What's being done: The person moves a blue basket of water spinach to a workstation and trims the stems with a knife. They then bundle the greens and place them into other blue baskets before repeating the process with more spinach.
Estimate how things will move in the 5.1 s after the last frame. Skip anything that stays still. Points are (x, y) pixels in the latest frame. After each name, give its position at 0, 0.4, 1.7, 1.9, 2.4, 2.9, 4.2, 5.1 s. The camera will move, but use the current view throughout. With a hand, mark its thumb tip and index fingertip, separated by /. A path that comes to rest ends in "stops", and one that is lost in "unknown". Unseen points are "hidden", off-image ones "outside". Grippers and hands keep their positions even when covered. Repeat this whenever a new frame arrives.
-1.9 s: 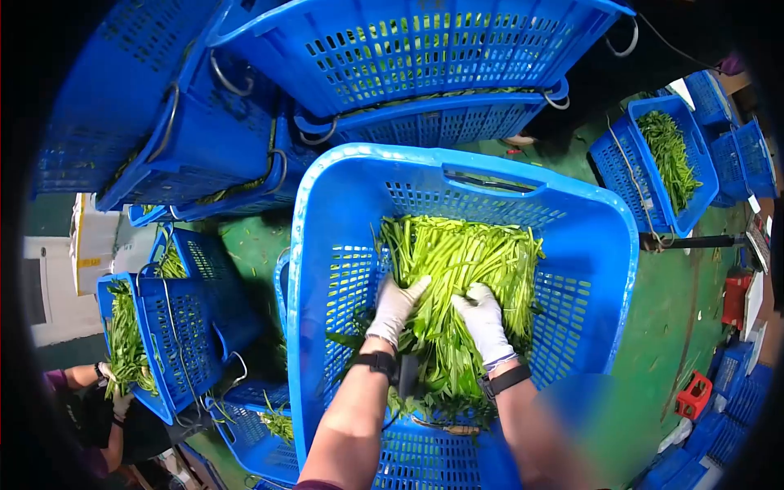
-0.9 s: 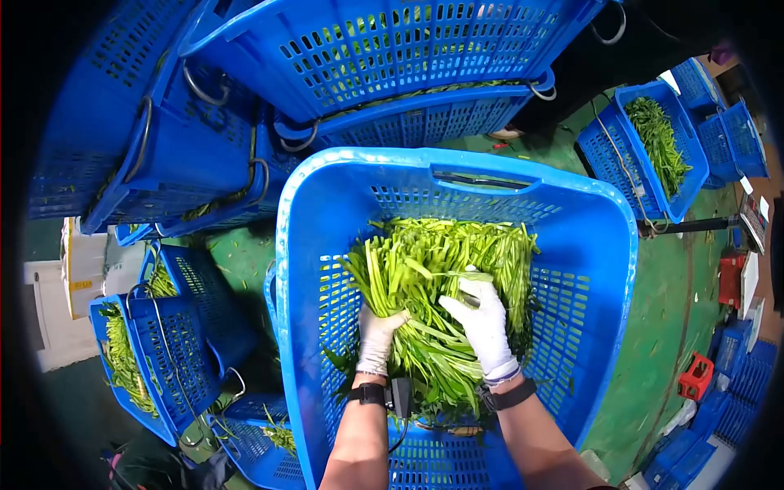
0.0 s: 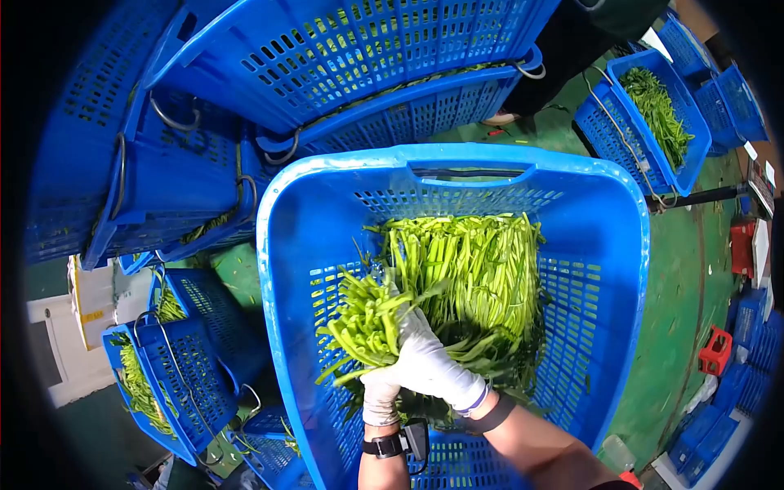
bunch of water spinach: (380, 337) (370, 363) outside outside outside outside outside outside
left hand: (409, 368)/(403, 351) (385, 376)/(384, 374) outside outside unknown
right hand: (365, 377)/(387, 296) (411, 293)/(394, 279) outside outside outside unknown

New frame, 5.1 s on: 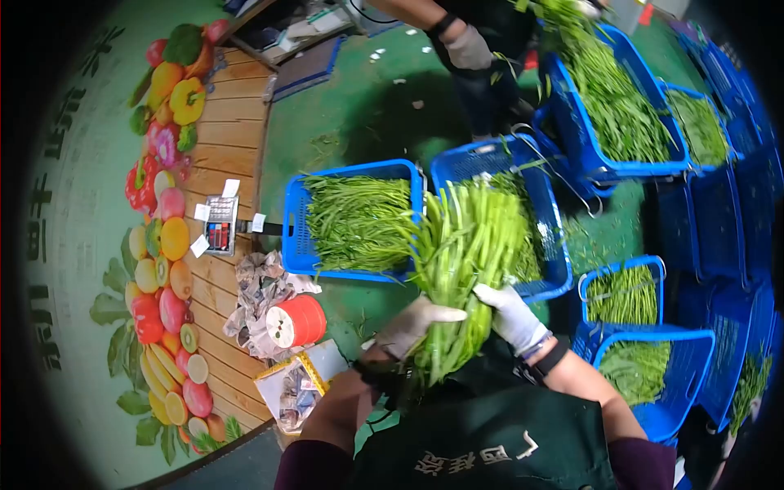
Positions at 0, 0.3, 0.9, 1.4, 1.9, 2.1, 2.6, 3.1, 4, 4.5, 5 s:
bunch of water spinach: (462, 269) (414, 269) (370, 226) (364, 225) hidden hidden hidden hidden hidden hidden hidden
bunch of water spinach: (635, 370) (635, 370) (635, 370) (635, 370) (635, 370) (635, 370) (635, 373) (637, 372) (647, 398) (630, 392) (679, 417)
left hand: (465, 315)/(476, 295) (424, 301)/(439, 278) (368, 228)/(371, 219) (363, 246)/(366, 229) (465, 259)/(464, 249) (614, 374)/(622, 357) (627, 373)/(639, 345) (627, 376)/(633, 351) (637, 406)/(629, 410) (623, 396)/(616, 403) (662, 438)/(662, 424)
right hand: (475, 286)/(461, 273) (427, 270)/(421, 263) (370, 252)/(369, 253) (381, 228)/(384, 222) (600, 350)/(593, 356) (625, 393)/(621, 401) (616, 383)/(607, 403) (626, 376)/(615, 394) (636, 405)/(635, 402) (622, 395)/(619, 392) (652, 429)/(651, 417)

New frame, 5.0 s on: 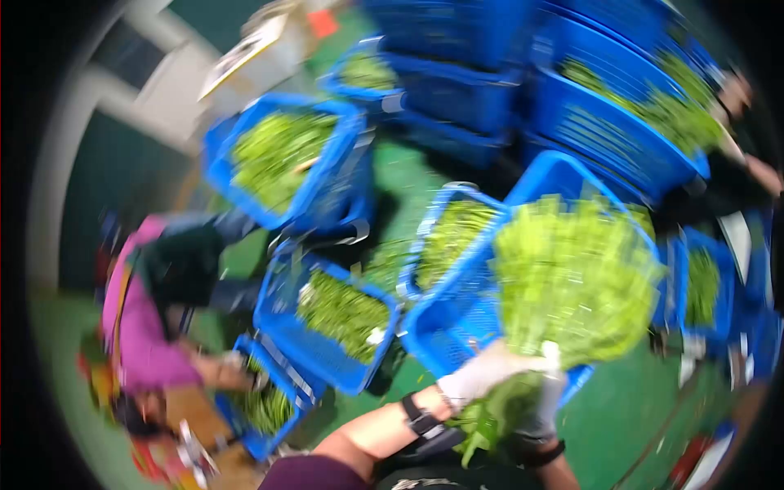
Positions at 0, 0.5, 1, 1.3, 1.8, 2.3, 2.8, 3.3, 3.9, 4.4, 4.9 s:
bunch of water spinach: (564, 300) (247, 461) (240, 470) (222, 435) (261, 403) (267, 396) (249, 396) (248, 400) (243, 401) hidden hidden
left hand: (547, 363)/(547, 337) outside/(275, 478) (245, 483)/(259, 483) (231, 459)/(241, 450) (246, 432)/(249, 415) (253, 419)/(244, 405) (246, 415)/(231, 396) (265, 418)/(256, 403) (256, 418)/(255, 409) (240, 419)/(236, 414) (242, 417)/(235, 413)
right hand: (547, 351)/(535, 339) (286, 483)/(281, 474) (248, 478)/(247, 481) (228, 453)/(229, 451) (251, 431)/(252, 426) (254, 417)/(256, 415) (242, 420)/(247, 420) (256, 392)/(249, 371) (270, 401)/(262, 397) (228, 404)/(229, 402) (230, 408)/(229, 406)

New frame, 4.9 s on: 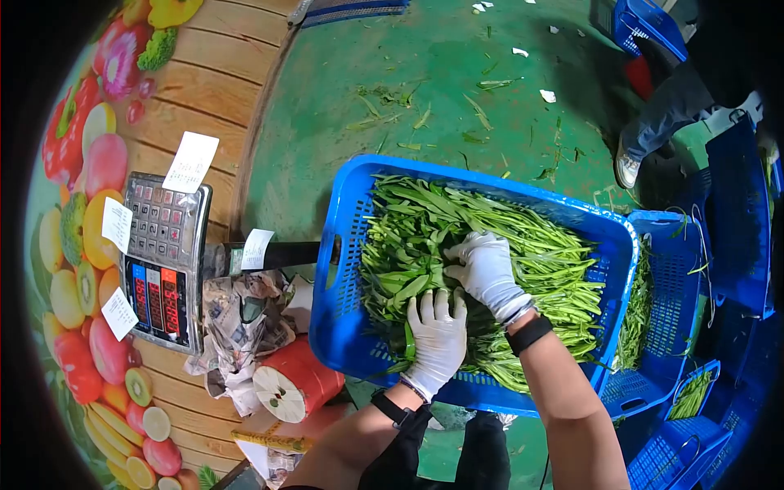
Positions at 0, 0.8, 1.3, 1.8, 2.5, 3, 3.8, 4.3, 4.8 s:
left hand: (462, 320)/(456, 293) (454, 266)/(444, 253) (449, 259)/(443, 259) (441, 250)/(432, 254) (417, 137)/(391, 94) (370, 201)/(357, 181) (456, 372)/(457, 349) (473, 379)/(470, 363) (471, 312)/(468, 255)
right hand: (452, 267)/(454, 261) (661, 331)/(668, 318) (503, 263)/(505, 256) (535, 236)/(540, 234) (506, 281)/(521, 256) (530, 244)/(547, 215) (543, 296)/(551, 280) (518, 364)/(522, 354) (514, 299)/(520, 297)

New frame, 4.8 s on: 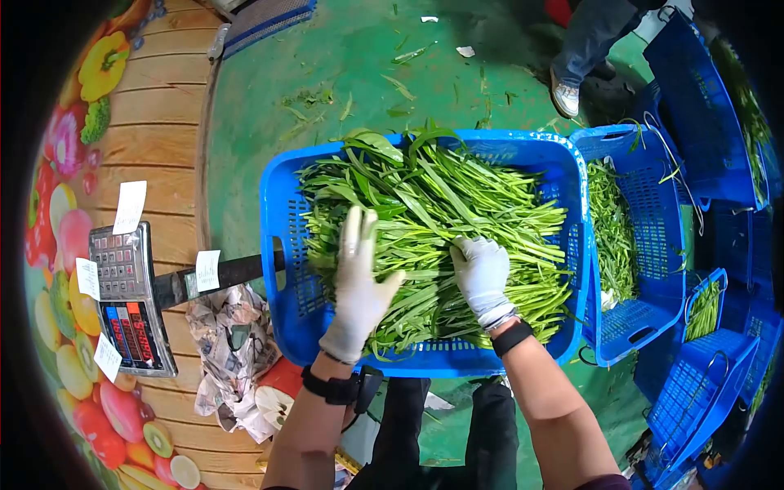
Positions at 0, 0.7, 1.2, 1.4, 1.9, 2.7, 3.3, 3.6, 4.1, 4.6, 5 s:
left hand: (398, 271)/(370, 213) (422, 268)/(414, 234) (425, 267)/(407, 224) (424, 259)/(405, 229) (421, 261)/(404, 235) (462, 250)/(444, 238) (453, 257)/(442, 255) (461, 269)/(446, 266) (438, 263)/(434, 221) (437, 277)/(436, 273) (442, 281)/(436, 274)
right hand: (452, 250)/(458, 246) (453, 247)/(455, 250) (456, 244)/(463, 247) (485, 239)/(485, 248) (509, 232)/(506, 236) (608, 258)/(605, 263) (650, 272)/(647, 270) (484, 263)/(484, 250) (473, 247)/(477, 246) (464, 237)/(476, 247) (466, 246)/(483, 249)

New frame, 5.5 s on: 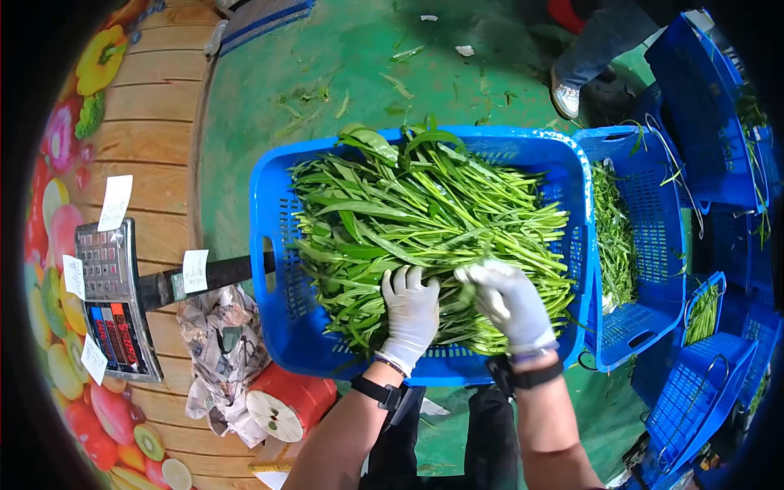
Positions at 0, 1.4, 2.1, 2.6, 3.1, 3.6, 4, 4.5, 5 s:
left hand: (436, 296)/(434, 284) (279, 246)/(258, 233) (402, 350)/(391, 346) (438, 372)/(434, 372) (386, 341)/(379, 336) (386, 355)/(383, 349) (382, 337)/(372, 325) (361, 336)/(353, 324) (405, 338)/(403, 320)
right hand: (484, 274)/(474, 278) (528, 243)/(550, 196) (504, 428)/(502, 421) (446, 324)/(447, 332) (478, 330)/(469, 324) (483, 272)/(479, 280) (510, 281)/(502, 280) (664, 324)/(665, 313) (472, 326)/(472, 318)

